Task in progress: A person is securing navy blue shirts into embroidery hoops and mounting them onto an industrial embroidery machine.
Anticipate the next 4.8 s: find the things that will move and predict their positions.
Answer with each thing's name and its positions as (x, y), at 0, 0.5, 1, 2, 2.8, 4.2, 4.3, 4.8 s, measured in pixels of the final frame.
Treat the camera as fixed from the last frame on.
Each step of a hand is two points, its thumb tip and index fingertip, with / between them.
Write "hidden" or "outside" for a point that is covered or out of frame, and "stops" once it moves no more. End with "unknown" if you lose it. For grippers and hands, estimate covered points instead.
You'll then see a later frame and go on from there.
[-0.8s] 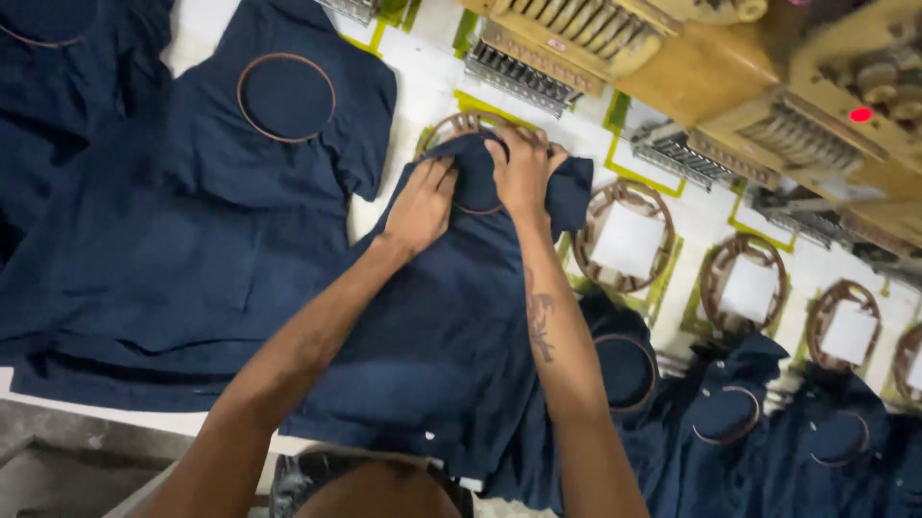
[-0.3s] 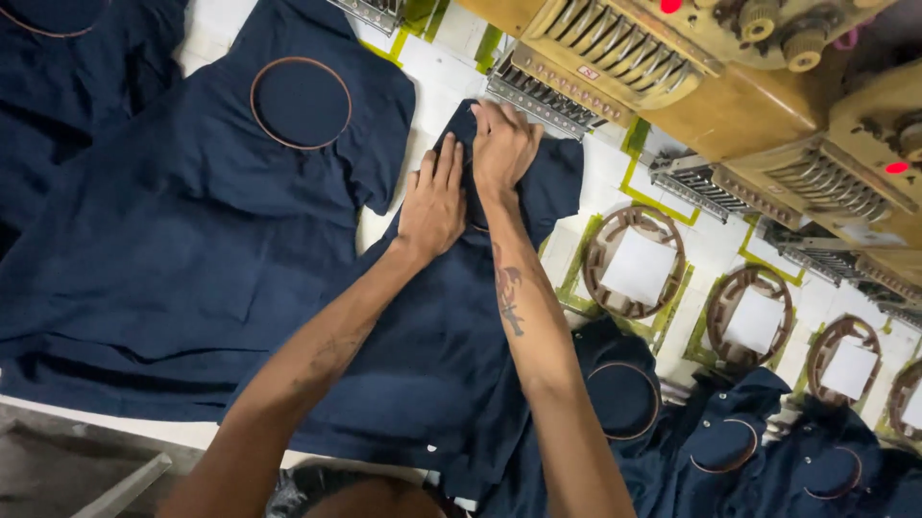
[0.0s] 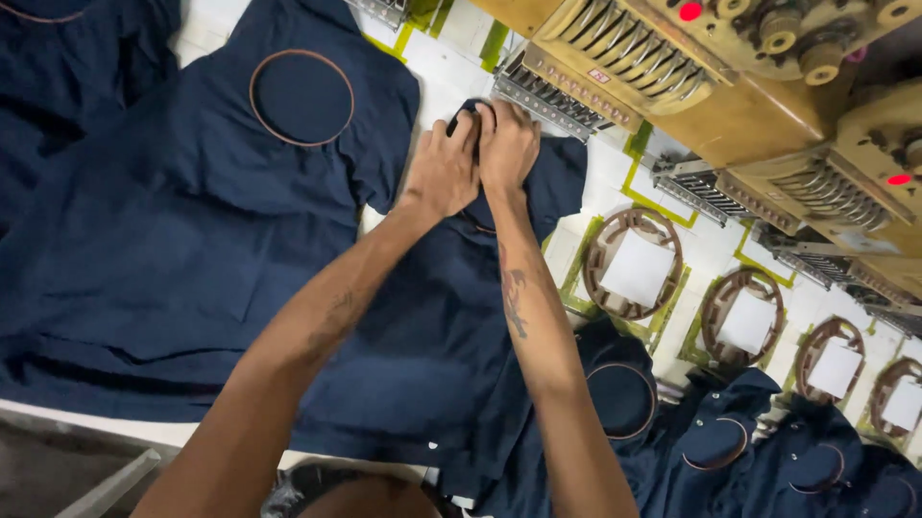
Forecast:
navy shirt with embroidery hoop: (439, 299) (460, 292) (458, 293) (464, 288) (459, 288) (449, 285) (450, 287) (455, 282)
left hand: (477, 159)/(479, 115) (507, 114)/(488, 97) (500, 110)/(481, 98) (503, 109)/(487, 94) (485, 198)/(474, 155) (554, 263)/(574, 236) (550, 264)/(569, 239) (523, 262)/(537, 249)
right hand: (477, 102)/(490, 100) (560, 159)/(564, 163) (569, 229)/(582, 230) (559, 147)/(575, 170) (541, 220)/(575, 193) (577, 231)/(594, 220) (594, 238)/(601, 220) (539, 186)/(558, 159)

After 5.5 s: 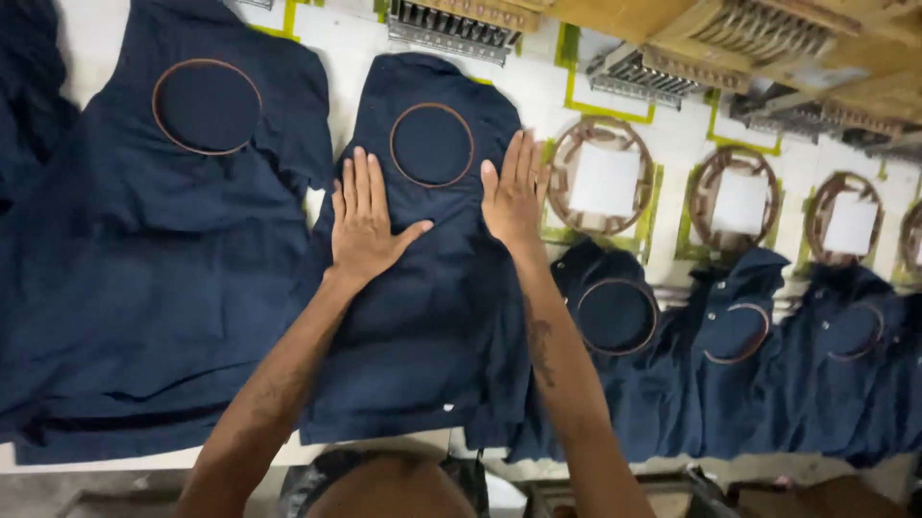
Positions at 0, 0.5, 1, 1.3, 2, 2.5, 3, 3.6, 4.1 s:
navy shirt with embroidery hoop: (611, 353) (611, 353) (611, 353) (611, 353) (764, 472) (774, 491) (702, 449) (705, 468) (682, 460)
left hand: (433, 225)/(373, 158) (436, 181)/(427, 139) (530, 207)/(524, 154) (519, 211)/(529, 169) (764, 480)/(760, 411) outside/(812, 487) (736, 476)/(716, 475) (750, 504)/(716, 494) outside
right hand: (484, 164)/(519, 132) (548, 185)/(566, 152) (624, 277)/(654, 256) (555, 253)/(578, 215) (898, 468)/(921, 455) (886, 476)/(888, 463) (748, 473)/(744, 476) (794, 473)/(770, 478) (750, 456)/(737, 460)

